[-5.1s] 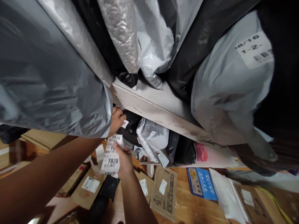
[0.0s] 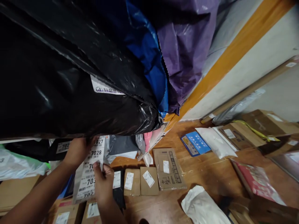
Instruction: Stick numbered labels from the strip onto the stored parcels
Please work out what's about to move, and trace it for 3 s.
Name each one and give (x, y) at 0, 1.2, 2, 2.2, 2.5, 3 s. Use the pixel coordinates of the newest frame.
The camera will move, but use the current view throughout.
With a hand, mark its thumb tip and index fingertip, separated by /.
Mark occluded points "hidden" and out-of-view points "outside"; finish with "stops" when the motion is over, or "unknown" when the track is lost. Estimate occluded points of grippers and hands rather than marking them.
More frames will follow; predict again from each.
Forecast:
strip of numbered labels: (91, 171) (93, 168) (116, 164) (115, 164) (115, 162) (117, 166)
left hand: (97, 135)/(95, 138) (101, 136)/(101, 134) (115, 140)/(114, 141) (119, 141)/(117, 143) (118, 141)/(118, 139) (118, 141)/(114, 141)
right hand: (98, 160)/(96, 173) (95, 153)/(98, 158) (121, 151)/(119, 150) (118, 147)/(116, 149) (121, 146)/(117, 152) (117, 155)/(115, 154)

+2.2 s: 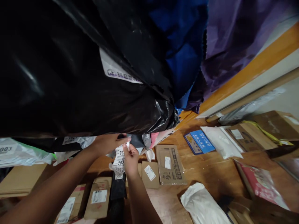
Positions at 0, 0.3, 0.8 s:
right hand: (123, 143)/(121, 144) (125, 142)/(121, 147) (121, 151)/(119, 150)

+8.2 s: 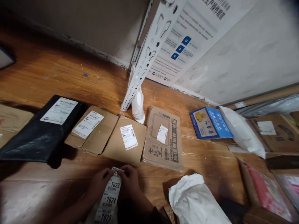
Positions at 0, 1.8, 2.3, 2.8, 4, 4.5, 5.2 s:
strip of numbered labels: (109, 199) (105, 186) (101, 190) (76, 192) hidden (30, 195) (15, 205)
white label 7023: (114, 185) hidden (102, 172) (81, 171) (81, 153) (85, 154) hidden
white label 7025: (105, 217) hidden (100, 196) (70, 208) hidden hidden (26, 191)
left hand: (116, 169)/(114, 177) (108, 165)/(113, 164) (108, 174)/(113, 174) (86, 167)/(84, 176) unknown
right hand: (120, 171)/(120, 171) (123, 159)/(128, 157) (110, 165)/(110, 161) (86, 169)/(89, 168) (87, 153)/(86, 155) (84, 149)/(91, 147) (33, 174)/(39, 173)

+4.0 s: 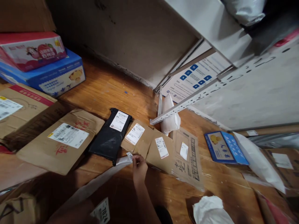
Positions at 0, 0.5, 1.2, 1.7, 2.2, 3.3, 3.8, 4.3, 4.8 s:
strip of numbered labels: hidden (92, 184) (104, 187) (101, 183) (97, 188) hidden hidden hidden (73, 213)
white label 7025: hidden hidden (107, 178) (107, 172) (103, 175) hidden hidden hidden (79, 190)
right hand: (133, 157)/(131, 158) (131, 153)/(133, 152) (110, 166)/(111, 166) (113, 158)/(114, 157) (111, 161)/(111, 162) unknown

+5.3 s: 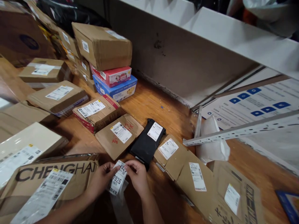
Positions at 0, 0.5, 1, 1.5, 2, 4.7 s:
strip of numbered labels: (117, 180) (107, 183) (107, 181) (87, 196) (87, 174) hidden
white label 7025: (121, 168) (117, 161) (115, 159) (108, 157) hidden (95, 147)
left hand: (121, 166)/(116, 173) (119, 167)/(117, 169) (117, 168)/(115, 165) (106, 183)/(106, 185) (104, 160)/(102, 162) unknown
right hand: (124, 166)/(123, 165) (121, 157)/(120, 158) (120, 151)/(117, 157) (116, 155)/(114, 156) (111, 157)/(107, 160) (87, 122)/(92, 127)

